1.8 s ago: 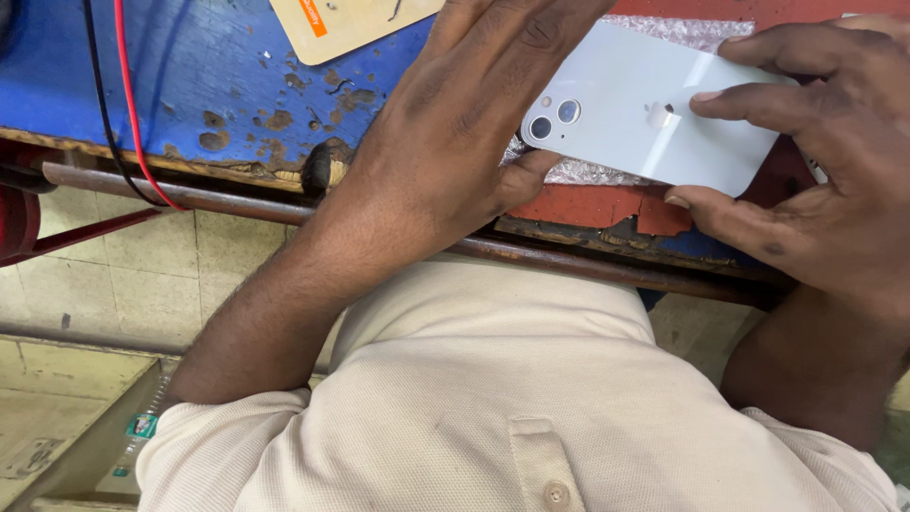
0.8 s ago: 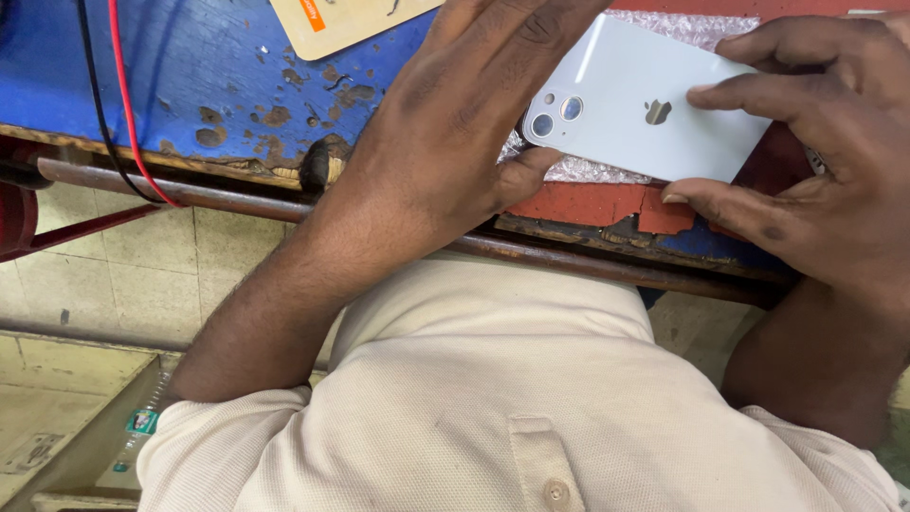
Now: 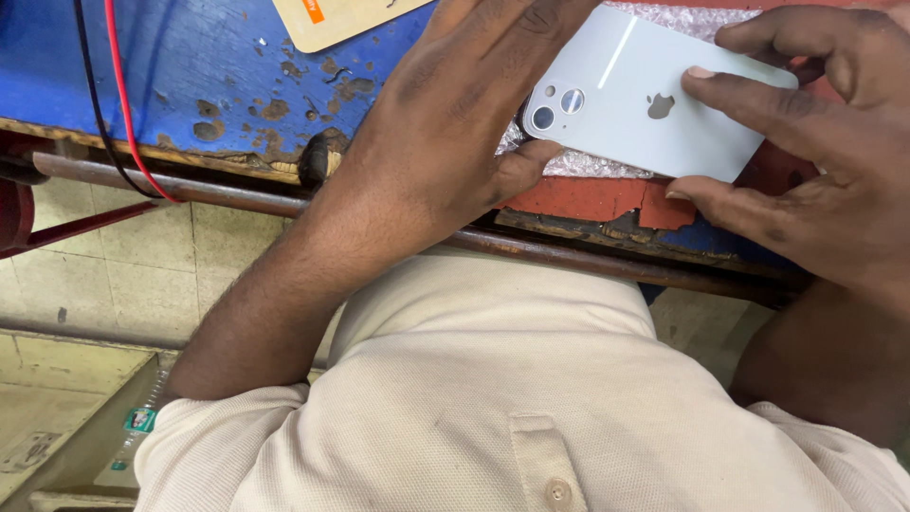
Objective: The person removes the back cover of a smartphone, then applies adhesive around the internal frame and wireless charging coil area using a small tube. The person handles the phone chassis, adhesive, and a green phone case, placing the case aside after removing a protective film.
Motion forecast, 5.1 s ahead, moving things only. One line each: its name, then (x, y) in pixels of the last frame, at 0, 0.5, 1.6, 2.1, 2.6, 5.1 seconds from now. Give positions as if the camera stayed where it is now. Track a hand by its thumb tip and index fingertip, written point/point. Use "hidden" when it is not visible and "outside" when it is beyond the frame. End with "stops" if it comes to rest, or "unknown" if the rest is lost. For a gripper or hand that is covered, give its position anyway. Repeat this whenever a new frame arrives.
pale blue phone back cover: (657, 97) (655, 99) (656, 95) (644, 116) (756, 80) hidden
phone chassis with copper coil: hidden hidden hidden (654, 65) (664, 120) (664, 120)
left hand: (557, 158)/outside (555, 160)/outside (547, 147)/(588, 7) (546, 148)/(591, 15) (502, 65)/(523, 23) (518, 145)/(528, 93)
right hand: (676, 195)/(701, 84) (684, 188)/(704, 77) (679, 200)/(706, 93) (699, 176)/(739, 124) (795, 133)/(878, 66) (767, 202)/(847, 121)

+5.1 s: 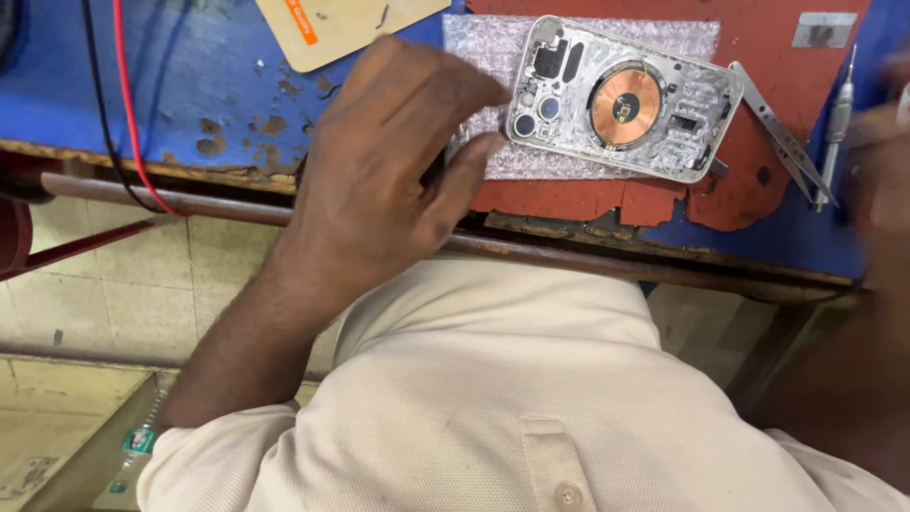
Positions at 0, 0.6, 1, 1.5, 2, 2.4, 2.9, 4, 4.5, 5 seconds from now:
phone chassis with copper coil: (624, 101) (600, 104) (614, 97) (586, 94) (541, 78) (528, 75) (544, 85) (591, 78) (584, 82) (555, 81)
left hand: (494, 141)/(498, 90) (529, 172)/(547, 9) (519, 167)/(543, 23) (517, 174)/(536, 9) (518, 165)/(525, 8) (525, 166)/(521, 3) (527, 170)/(530, 6) (527, 170)/(521, 65) (535, 182)/(523, 77) (559, 201)/(536, 67)
right hand: (732, 191)/(794, 112) (606, 184)/(635, 90) (635, 160)/(632, 153) (548, 155)/(553, 138) (541, 159)/(535, 133) (542, 162)/(546, 140) (553, 163)/(558, 141) (565, 178)/(581, 176) (591, 153)/(601, 132) (558, 166)/(548, 127)

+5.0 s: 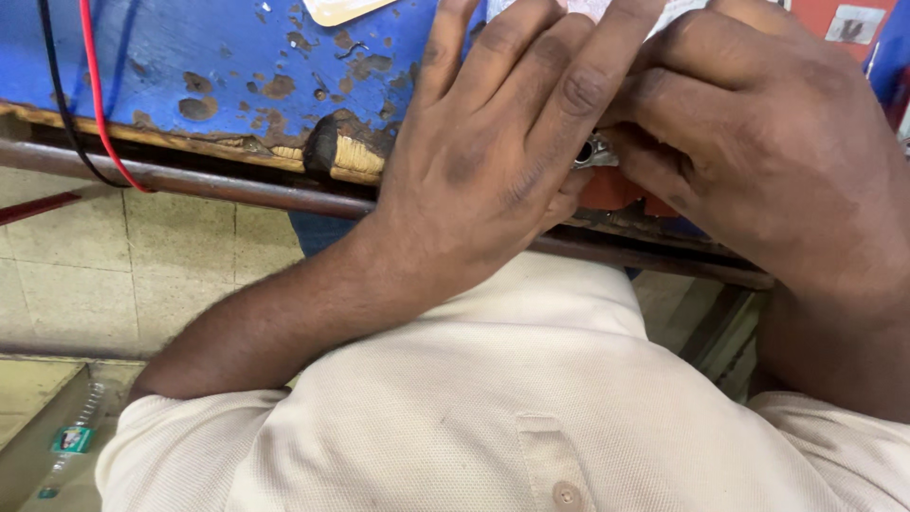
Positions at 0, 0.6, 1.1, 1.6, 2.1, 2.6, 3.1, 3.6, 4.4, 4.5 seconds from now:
phone chassis with copper coil: (654, 36) (574, 129) (639, 79) (569, 136) (583, 98) (660, 84) (672, 88) stops
left hand: (596, 180)/(619, 22) (567, 179)/outside (552, 153)/outside (560, 169)/outside (562, 173)/outside (575, 178)/(607, 9) (569, 181)/outside (561, 179)/outside (563, 168)/outside (563, 179)/(592, 6)
right hand: (603, 141)/(600, 98) (628, 145)/(594, 109) (622, 125)/(637, 112) (649, 156)/(611, 120) (667, 171)/(605, 131) (645, 143)/(627, 115) (618, 162)/(612, 137) (608, 149)/(593, 130) (608, 164)/(602, 148) (686, 159)/(687, 139)

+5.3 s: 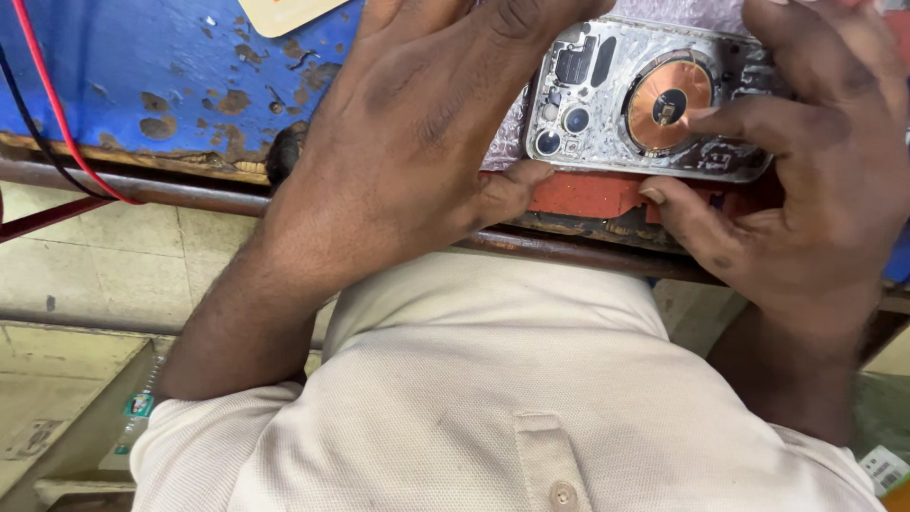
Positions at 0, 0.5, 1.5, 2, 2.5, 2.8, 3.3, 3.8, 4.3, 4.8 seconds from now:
phone chassis with copper coil: (660, 101) (687, 108) (673, 83) (673, 83) (673, 83) (673, 83) (673, 83) (673, 83) (673, 83) (651, 70)
blue and white adhesive tube: hidden hidden hidden hidden hidden (499, 295) (560, 255) (568, 293) (551, 285) (365, 152)
left hand: (545, 183)/(590, 7) (480, 100)/outside (479, 131)/(504, 114) unknown
right hand: (650, 177)/(724, 121) (661, 178)/(741, 99) (769, 335)/(787, 337) (724, 345)/(741, 348) (629, 224)/(654, 235) (589, 309)/(625, 218) (597, 236)/(647, 196) (591, 233)/(632, 202) (662, 259)/(652, 192) (696, 72)/(721, 36)

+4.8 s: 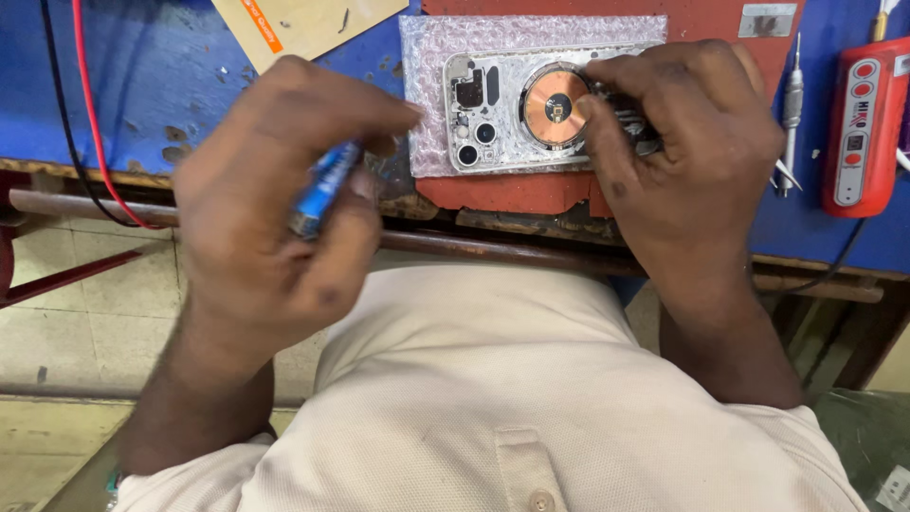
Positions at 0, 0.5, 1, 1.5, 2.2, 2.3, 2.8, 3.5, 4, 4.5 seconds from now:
phone chassis with copper coil: (555, 110) (571, 100) (582, 89) (582, 92) (606, 85) (606, 82) (572, 92) (574, 97) (576, 92) (573, 88)
blue and white adhesive tube: (324, 185) (440, 129) (538, 83) hidden hidden hidden (508, 106) (493, 119) (499, 112) (502, 99)
left hand: (361, 164)/(383, 112) (521, 138)/(556, 78) (529, 127)/(560, 69) (542, 118)/(560, 72) (548, 137)/(538, 120) (553, 136)/(547, 112) (502, 140)/(542, 79) (506, 146)/(538, 100) (492, 140)/(513, 114) (502, 142)/(545, 83)
right hand: (601, 108)/(607, 80) (678, 101)/(659, 87) (671, 132)/(651, 117) (672, 138)/(646, 116) (645, 138)/(619, 120) (637, 140)/(610, 122) (610, 141)/(588, 135) (603, 143)/(577, 135) (649, 149)/(618, 136) (643, 142)/(615, 132)

